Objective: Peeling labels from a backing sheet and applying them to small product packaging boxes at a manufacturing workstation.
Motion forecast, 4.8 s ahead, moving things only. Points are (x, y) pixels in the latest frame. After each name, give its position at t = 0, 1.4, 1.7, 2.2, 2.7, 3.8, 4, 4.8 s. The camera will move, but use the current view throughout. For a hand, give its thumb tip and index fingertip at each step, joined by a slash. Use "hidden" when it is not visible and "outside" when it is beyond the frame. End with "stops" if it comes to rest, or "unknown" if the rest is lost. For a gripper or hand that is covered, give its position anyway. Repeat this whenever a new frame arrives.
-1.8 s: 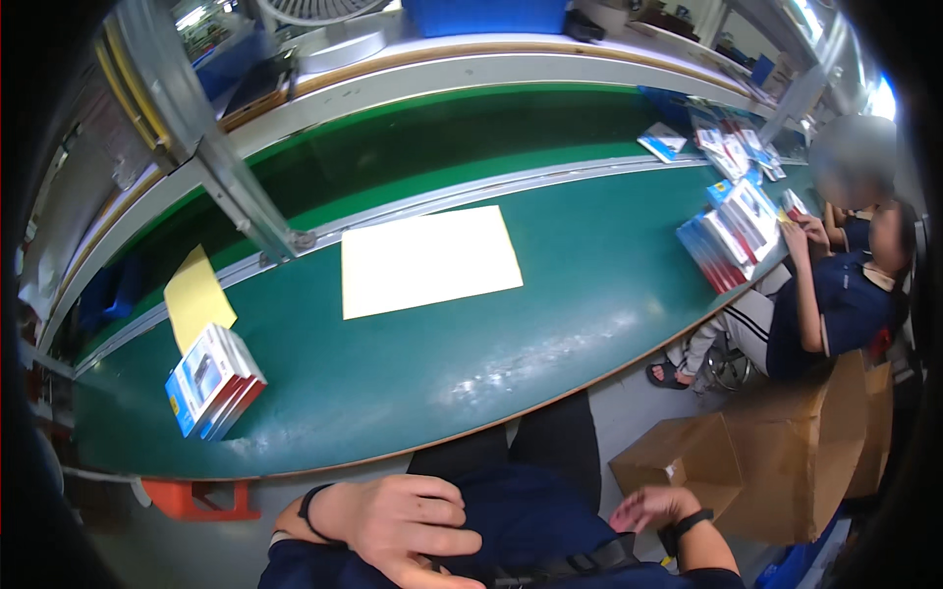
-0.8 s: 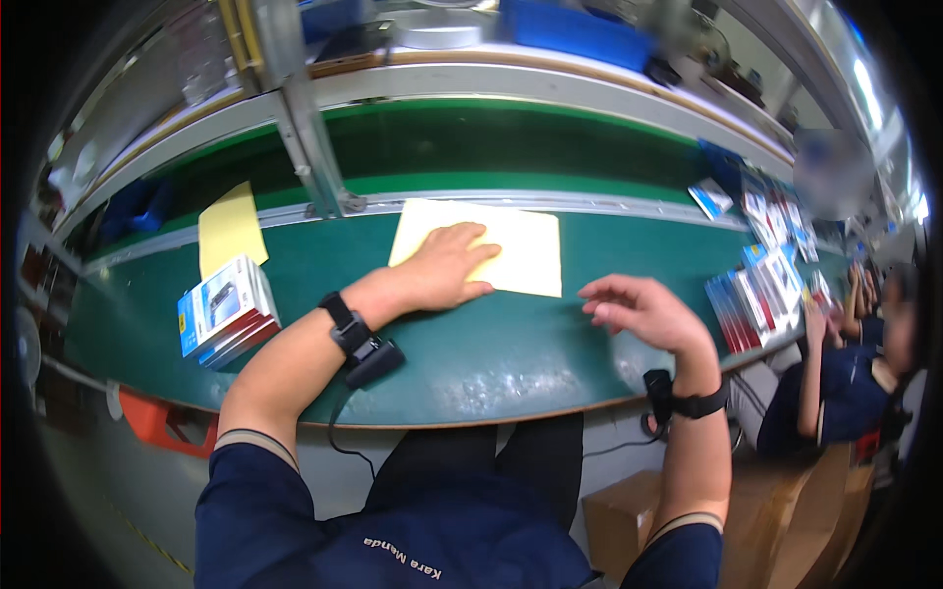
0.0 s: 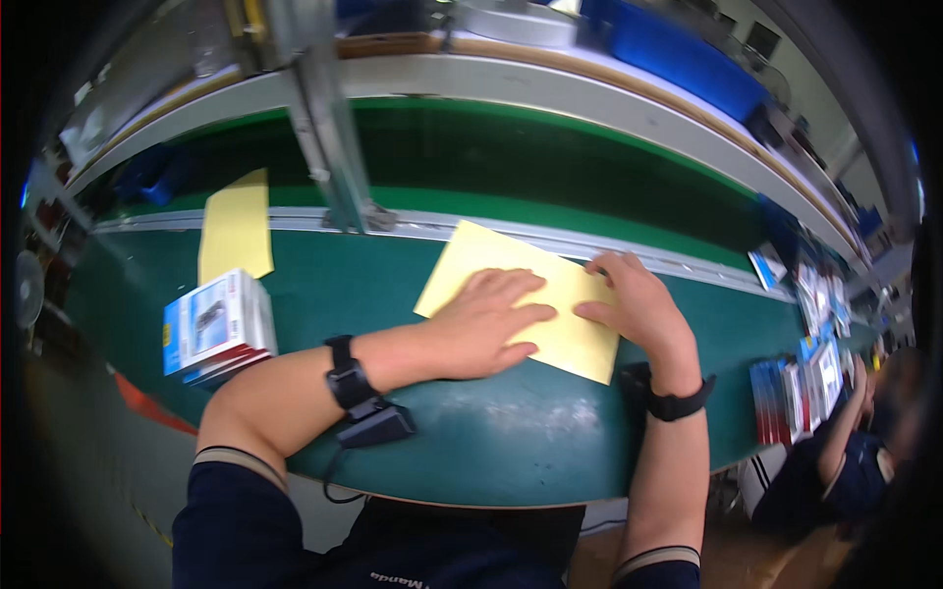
left hand: (527, 347)/(550, 310) (533, 352)/(556, 317) (534, 351)/(553, 314) (268, 386)/(271, 323) (220, 370)/(220, 267) (249, 387)/(273, 308) (224, 400)/(258, 296) (243, 340)/(257, 286)
right hand: (582, 310)/(597, 271) (601, 304)/(612, 281) (601, 300)/(611, 280) (607, 300)/(615, 284) (607, 294)/(614, 281) stops

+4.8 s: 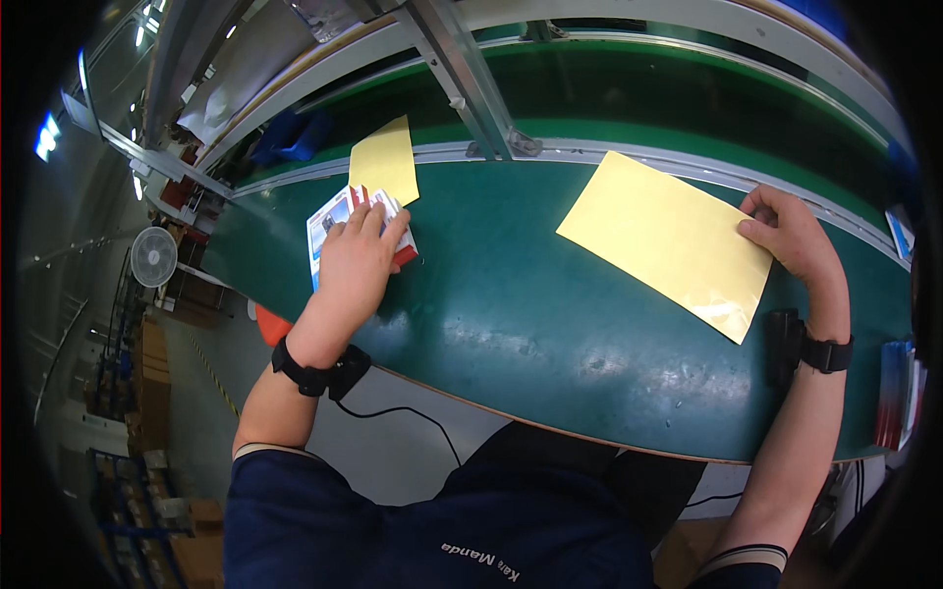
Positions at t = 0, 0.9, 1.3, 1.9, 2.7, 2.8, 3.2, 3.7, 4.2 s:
yellow label backing sheet: (669, 243) (676, 271) (682, 271) (681, 267) (681, 261) (681, 261) (676, 270) (624, 333) (608, 362)
tall stack of product boxes: (899, 393) (899, 393) (899, 393) (899, 393) (900, 380) (898, 379) (868, 336) (775, 269) (776, 277)
short stack of product boxes: (359, 239) (347, 197) stops
left hand: (387, 266)/(402, 213) (592, 265)/(624, 185) (708, 264)/(725, 213) (697, 249)/(706, 226) (699, 233)/(703, 220) (698, 232)/(703, 219) (702, 244)/(706, 234) (674, 309)/(668, 301) (654, 347)/(653, 334)
right hand: (744, 229)/(750, 220) (741, 245)/(742, 235) (735, 233)/(735, 219) (850, 370)/(857, 331) unknown

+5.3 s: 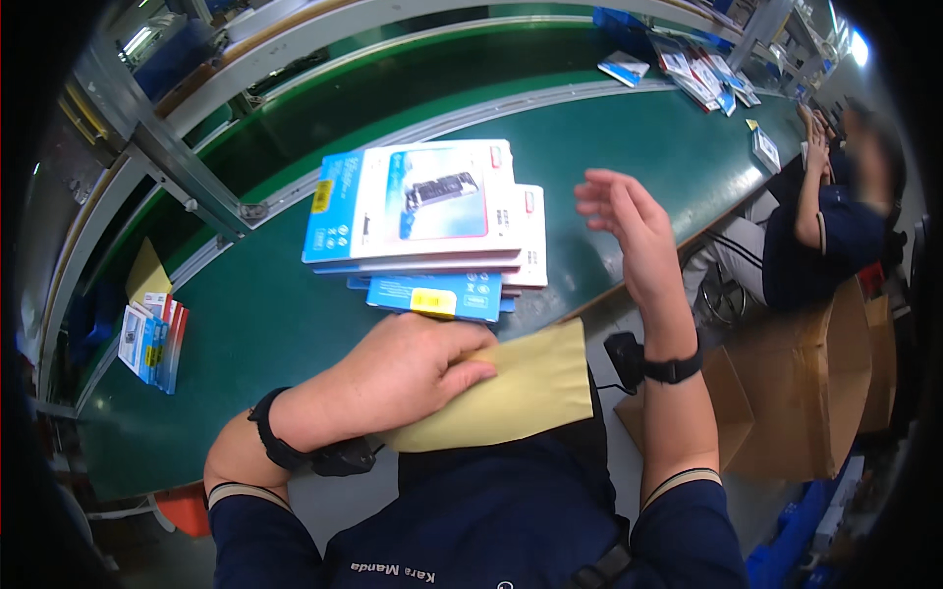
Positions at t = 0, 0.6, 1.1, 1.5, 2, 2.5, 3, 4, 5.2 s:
yellow label backing sheet: (483, 389) (535, 377) (577, 377) (582, 374) (552, 397) (535, 382) (567, 369) (546, 369) (517, 398)
left hand: (490, 372)/(492, 353) (498, 382)/(507, 349) (505, 377)/(524, 341) (500, 379)/(517, 341) (509, 392)/(534, 336) (491, 364)/(519, 319) (505, 378)/(524, 322) (519, 403)/(545, 326) (514, 364)/(507, 360)
right hand: (615, 185)/(587, 175) (615, 349)/(616, 306) (658, 341)/(663, 305) (662, 350)/(669, 309) (610, 364)/(614, 314) (667, 338)/(635, 303) (648, 341)/(656, 294) (587, 373)/(593, 353) (562, 380)/(555, 368)

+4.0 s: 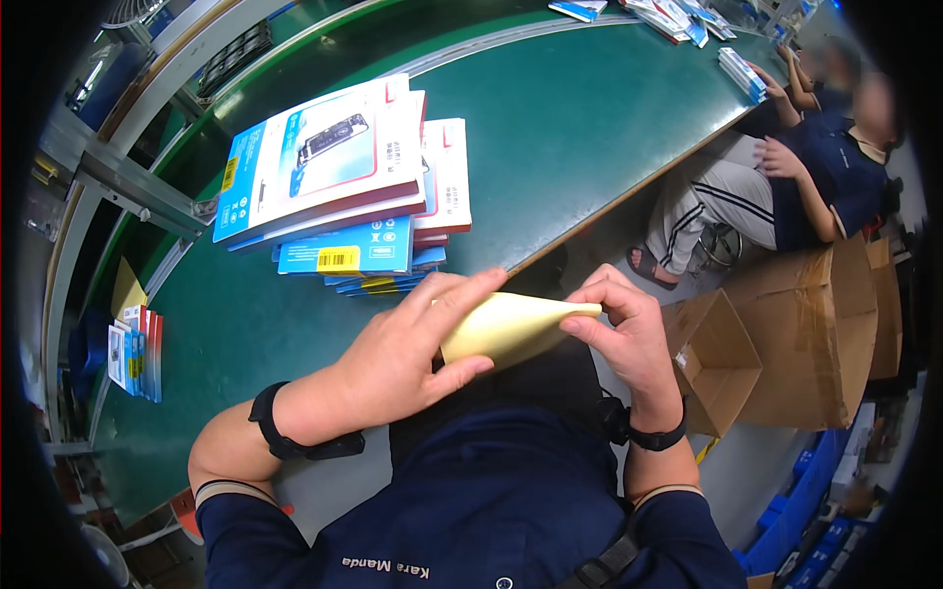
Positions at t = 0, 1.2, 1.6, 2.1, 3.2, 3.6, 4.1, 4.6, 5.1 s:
yellow label backing sheet: (508, 327) (472, 362) (484, 363) (480, 375) (497, 374) (497, 371) (492, 369) (489, 373) (487, 377)
left hand: (480, 368)/(497, 278) (462, 324)/(457, 320) (477, 336)/(470, 306) (474, 342)/(459, 345) (478, 333)/(490, 306) (472, 325)/(477, 311) (467, 328)/(472, 302) (472, 327)/(467, 316) (473, 329)/(465, 321)
right hand: (558, 328)/(563, 304) (522, 338)/(514, 324) (521, 334)/(527, 323) (494, 344)/(497, 332) (517, 333)/(518, 345) (512, 334)/(513, 343) (514, 329)/(513, 340) (510, 345)/(509, 338) (494, 337)/(501, 326)

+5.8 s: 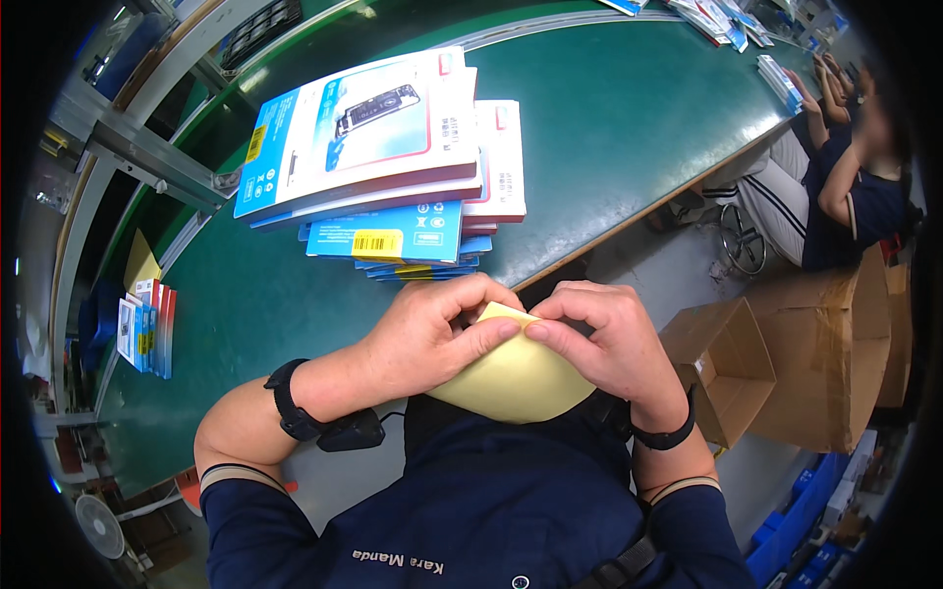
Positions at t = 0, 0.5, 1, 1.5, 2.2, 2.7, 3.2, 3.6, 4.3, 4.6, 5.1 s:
yellow label backing sheet: (511, 368) (513, 368) (504, 380) (503, 366) (510, 362) (509, 352) (513, 348) (514, 356) (517, 351) (512, 353) (520, 352)
left hand: (514, 326)/(505, 320) (514, 331)/(504, 323) (512, 339)/(491, 339) (511, 326)/(493, 327) (516, 336)/(520, 320) (507, 316)/(499, 321) (507, 313)/(498, 316) (505, 303)/(500, 314) stops
right hand: (531, 330)/(537, 323) (537, 337)/(549, 321) (528, 344)/(536, 336) (536, 325)/(533, 303) (549, 335)/(553, 310) (542, 330)/(548, 302) (557, 328)/(559, 298) (570, 322)/(571, 290) (572, 324)/(574, 292) (577, 319)/(579, 283) (587, 315)/(589, 284)

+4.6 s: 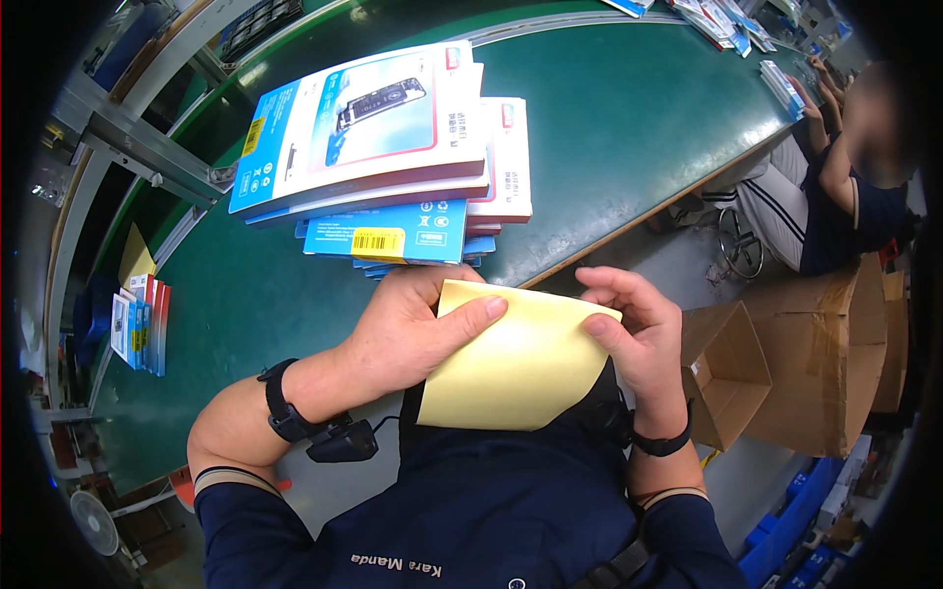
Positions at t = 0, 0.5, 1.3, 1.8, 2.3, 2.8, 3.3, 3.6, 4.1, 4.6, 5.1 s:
yellow label backing sheet: (511, 355) (519, 354) (523, 352) (520, 351) (513, 348) (522, 389) (430, 320) (397, 318) (397, 309) (401, 300) (407, 299)
tall stack of product boxes: (380, 158) (380, 158) (380, 158) (380, 158) (380, 158) (380, 158) (380, 158) (380, 158) (386, 141) (386, 135) (388, 133)
left hand: (504, 307)/(498, 316) (504, 303)/(493, 316) (507, 312)/(494, 317) (501, 305)/(492, 315) (501, 303)/(491, 315) (489, 363)/(476, 359) (388, 259)/(393, 273) (323, 255)/(326, 259) (363, 263)/(339, 254) stops
right hand: (577, 321)/(580, 285) (587, 317)/(589, 286) (592, 314)/(590, 294) (608, 314)/(608, 284) (604, 305)/(609, 295) (629, 332)/(620, 313) (583, 225)/(592, 206) (631, 135)/(636, 114) (491, 84)/(494, 89) (481, 87)/(495, 69) (496, 108)/(477, 47)

